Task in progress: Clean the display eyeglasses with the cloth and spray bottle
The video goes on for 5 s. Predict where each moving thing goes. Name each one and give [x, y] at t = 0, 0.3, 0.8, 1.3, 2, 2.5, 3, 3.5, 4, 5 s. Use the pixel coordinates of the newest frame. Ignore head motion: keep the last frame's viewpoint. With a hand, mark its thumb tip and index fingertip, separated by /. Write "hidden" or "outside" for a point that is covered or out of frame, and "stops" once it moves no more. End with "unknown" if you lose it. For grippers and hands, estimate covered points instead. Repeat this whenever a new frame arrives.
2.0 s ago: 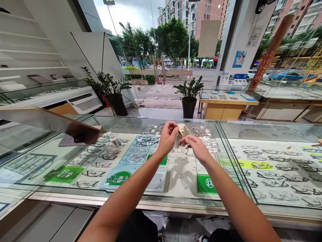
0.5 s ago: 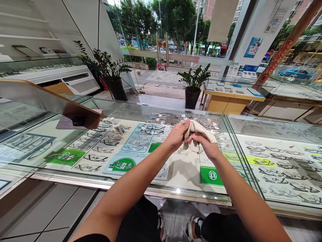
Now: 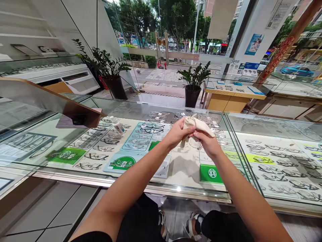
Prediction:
beige cleaning cloth: [196, 126] [193, 124] [192, 128] [192, 127] [194, 124] [194, 126] [194, 126] [194, 127] [188, 126] [189, 134]
thin pinkish metal-frame eyeglasses: [193, 136] [195, 132] [193, 133] [194, 132] [193, 131] [191, 133] [191, 134] [190, 134] [195, 126] [187, 117]
left hand: [197, 128]/[194, 124] [190, 119]/[194, 122] [193, 121]/[192, 124] [195, 124]/[194, 120] [194, 125]/[197, 120] [196, 126]/[193, 125] [196, 127]/[195, 124] [195, 125]/[193, 125] [185, 113]/[189, 115] [192, 123]/[193, 125]
right hand: [194, 133]/[191, 133] [197, 130]/[194, 134] [193, 133]/[190, 139] [195, 131]/[191, 137] [194, 131]/[191, 136] [191, 134]/[188, 137] [192, 134]/[190, 135] [193, 134]/[190, 133] [202, 128]/[199, 132] [202, 119]/[201, 122]

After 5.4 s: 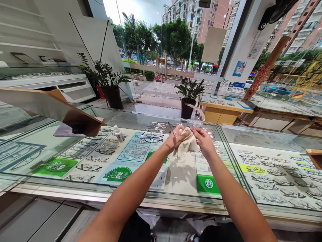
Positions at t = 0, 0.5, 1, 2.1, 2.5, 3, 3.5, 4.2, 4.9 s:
beige cleaning cloth: [187, 143] [189, 150] [189, 145] [188, 145] [190, 147] [192, 150] [192, 149] [188, 152] [190, 152]
thin pinkish metal-frame eyeglasses: [187, 129] [191, 134] [190, 132] [191, 136] [191, 137] [190, 136] [192, 139] [190, 135] [190, 135]
left hand: [191, 132]/[185, 130] [196, 139]/[192, 136] [193, 134]/[188, 133] [192, 136]/[186, 138] [194, 138]/[191, 144] [196, 140]/[194, 142] [195, 141]/[191, 144] [197, 138]/[195, 142] [197, 137]/[198, 136]
right hand: [193, 131]/[192, 131] [195, 134]/[194, 133] [197, 133]/[197, 132] [196, 132]/[193, 132] [195, 132]/[193, 133] [195, 133]/[193, 134] [196, 133]/[196, 136] [194, 134]/[194, 137] [196, 133]/[195, 134]

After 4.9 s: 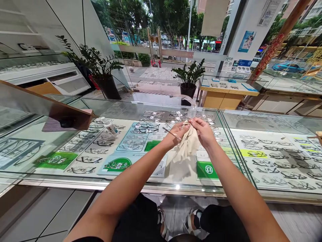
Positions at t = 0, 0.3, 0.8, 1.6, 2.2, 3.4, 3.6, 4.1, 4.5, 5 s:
beige cleaning cloth: [186, 143] [182, 136] [181, 135] [188, 138] [180, 131] [181, 132] [181, 133] [177, 134] [182, 130] [177, 134]
thin pinkish metal-frame eyeglasses: [186, 124] [183, 123] [183, 122] [189, 126] [185, 131] [184, 132] [185, 133] [183, 136] [186, 135] [182, 137]
left hand: [193, 126]/[195, 125] [188, 120]/[187, 122] [188, 122]/[187, 123] [190, 124]/[190, 130] [185, 122]/[185, 125] unknown
right hand: [191, 121]/[191, 123] [188, 123]/[188, 124] [190, 120]/[188, 122] [194, 119]/[193, 121] [186, 128]/[187, 130] [186, 131]/[188, 133] [187, 128]/[189, 130] [184, 132]/[186, 134] [188, 127]/[189, 129] [183, 133]/[184, 134]

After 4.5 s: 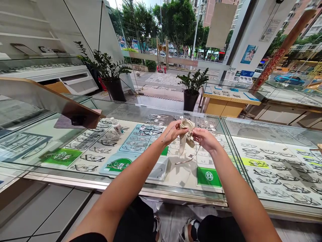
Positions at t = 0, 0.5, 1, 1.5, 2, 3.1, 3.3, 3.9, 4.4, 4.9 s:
beige cleaning cloth: [186, 134] [182, 137] [183, 135] [181, 135] [183, 133] [192, 164] stops
thin pinkish metal-frame eyeglasses: [190, 139] [186, 140] [189, 139] [187, 140] [190, 138] [203, 124] [201, 122] [199, 121] [198, 117] [194, 126]
left hand: [191, 131]/[188, 128] [191, 124]/[184, 131] [186, 121]/[182, 128] [190, 125]/[183, 131] [186, 119]/[180, 126] [196, 131]/[195, 132] [192, 126]/[191, 130] [186, 120]/[184, 121] [184, 118]/[183, 118] [189, 123]/[194, 120]
right hand: [192, 131]/[192, 133] [187, 136]/[187, 138] [191, 133]/[191, 135] [189, 135]/[190, 137] [194, 131]/[194, 134] [214, 118]/[214, 120] [211, 119]/[212, 120] [209, 120]/[208, 119] [198, 126]/[200, 126] [195, 127]/[196, 127]

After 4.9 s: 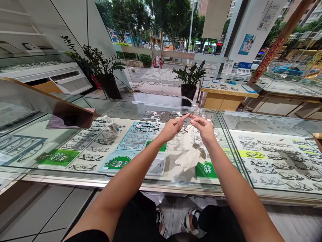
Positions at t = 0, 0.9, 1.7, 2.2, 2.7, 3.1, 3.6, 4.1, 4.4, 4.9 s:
thin pinkish metal-frame eyeglasses: [189, 121] [182, 124] [185, 123] [187, 123] [182, 127] [176, 132] [180, 138] stops
left hand: [184, 118]/[190, 115] [177, 115]/[177, 105] [184, 120]/[183, 118] [184, 120]/[185, 118] [175, 115]/[176, 113] [162, 110]/[164, 111] [173, 123]/[175, 123] [175, 125]/[177, 126] stops
right hand: [190, 121]/[191, 122] [187, 124]/[189, 125] [186, 125]/[187, 125] [187, 123]/[188, 125] [188, 124]/[189, 126] [182, 132]/[182, 135] [176, 136]/[177, 137] [176, 134]/[174, 135] stops

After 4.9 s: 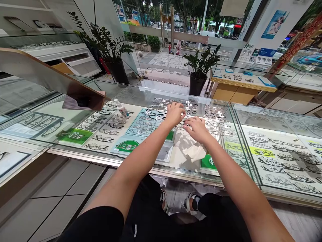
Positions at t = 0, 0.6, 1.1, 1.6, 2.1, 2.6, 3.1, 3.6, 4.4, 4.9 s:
black-frame eyeglasses: [189, 117] [191, 111] [193, 109] [199, 109] [198, 113] [187, 100] [193, 101] [196, 103] [198, 107] [205, 108]
left hand: [185, 115]/[185, 116] [189, 114]/[192, 113] [191, 113]/[191, 114] [194, 112]/[194, 112] [199, 112]/[196, 113] [189, 100]/[188, 102] [195, 106]/[194, 107] [196, 108]/[196, 109] [199, 112]/[199, 112] [193, 104]/[195, 102]
right hand: [184, 125]/[182, 126] [191, 120]/[188, 116] [193, 119]/[190, 115] [198, 114]/[198, 117] [202, 114]/[202, 117] [209, 111]/[208, 113] [197, 116]/[194, 106] [207, 111]/[211, 98] [198, 115]/[196, 109] [204, 113]/[202, 110]

